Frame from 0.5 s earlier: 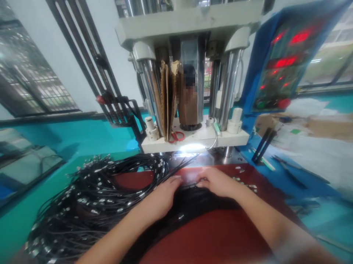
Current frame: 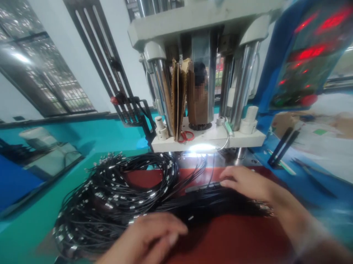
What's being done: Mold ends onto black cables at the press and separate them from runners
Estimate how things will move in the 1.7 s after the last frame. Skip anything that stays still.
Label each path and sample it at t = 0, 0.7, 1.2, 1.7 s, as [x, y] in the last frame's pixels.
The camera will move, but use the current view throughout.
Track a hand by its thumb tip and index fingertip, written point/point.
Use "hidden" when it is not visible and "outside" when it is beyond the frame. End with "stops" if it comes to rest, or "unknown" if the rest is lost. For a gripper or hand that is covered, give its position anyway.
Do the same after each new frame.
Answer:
coiled bundle of black cables: [119, 194] [106, 196] [102, 198] [104, 182]
left hand: [173, 230]/[188, 226] [166, 157]/[169, 161] [161, 155]/[169, 159] [91, 133]/[109, 134]
right hand: [225, 181]/[224, 183] [160, 163]/[162, 167] [156, 169]/[160, 170] [85, 161]/[105, 153]

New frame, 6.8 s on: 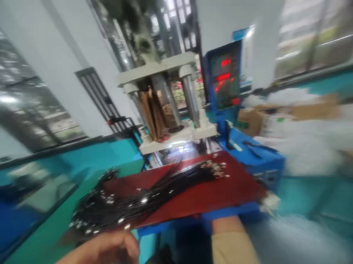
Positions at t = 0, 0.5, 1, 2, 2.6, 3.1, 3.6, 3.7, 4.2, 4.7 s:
set of black cables with molded ends: [163, 177] [163, 177] [163, 177] [176, 162] [148, 173] [139, 186] [133, 185] [135, 188] [171, 171] [171, 171]
large pile of black cables with metal plugs: [141, 203] [149, 210] [148, 207] [145, 201] [145, 201] [145, 201] [139, 214] [138, 216] [147, 193] [147, 193]

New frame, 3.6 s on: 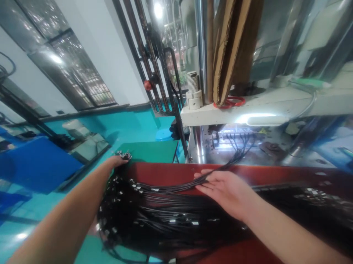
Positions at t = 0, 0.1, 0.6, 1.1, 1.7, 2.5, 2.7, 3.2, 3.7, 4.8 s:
set of black cables with molded ends: [174, 188] [174, 188] [235, 183] stops
large pile of black cables with metal plugs: [176, 221] [174, 222] [213, 230] stops
right hand: [208, 180]/[203, 172] [207, 181]/[203, 172] [272, 185]/[270, 190] [306, 251]/[276, 207] [290, 231]/[262, 200] [293, 218]/[285, 207] [275, 211]/[266, 201] [260, 202]/[259, 206] [262, 202]/[260, 206] [263, 218]/[258, 213]

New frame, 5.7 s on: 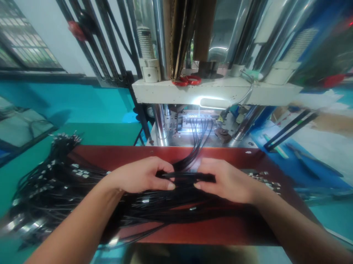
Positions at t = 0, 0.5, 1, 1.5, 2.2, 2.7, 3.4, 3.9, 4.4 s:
metal jig bar: [200, 172] [200, 172] hidden hidden hidden [230, 163] [248, 172] [237, 155] [227, 139]
small bunch of black cables with metal plugs: [184, 177] [203, 160] [235, 188] [233, 195] [217, 191] [216, 192] [207, 185] [208, 168] [210, 178]
left hand: [175, 190]/[170, 188] [166, 177]/[162, 180] [220, 211]/[208, 214] [275, 180]/[261, 178] [227, 165]/[225, 164] [225, 164]/[220, 162] [213, 155]/[211, 160] [216, 154]/[212, 159] [216, 157]/[213, 155]
right hand: [201, 184]/[201, 184] [254, 169]/[260, 171] unknown

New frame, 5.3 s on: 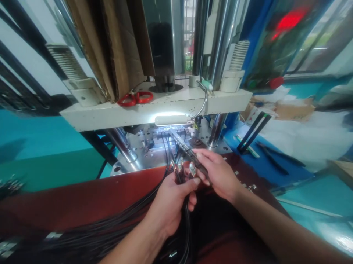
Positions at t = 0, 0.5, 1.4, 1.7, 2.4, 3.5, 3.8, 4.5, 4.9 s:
metal jig bar: [189, 153] [191, 152] [190, 153] [188, 153] [192, 156] [182, 159] [192, 156] [189, 158] [187, 157]
left hand: [201, 177]/[199, 176] [198, 176]/[197, 171] [201, 177]/[203, 181] [202, 177]/[202, 182] [193, 169]/[193, 169] [198, 178]/[199, 182] [187, 168]/[188, 165] [190, 171]/[189, 175] [192, 173]/[190, 180]
right hand: [198, 153]/[191, 149] [201, 153]/[193, 149] [200, 157]/[193, 153] [199, 159]/[192, 155] [202, 157]/[195, 154] [195, 164]/[189, 160] [201, 159]/[196, 155] [199, 160]/[193, 158] [199, 161]/[192, 156]

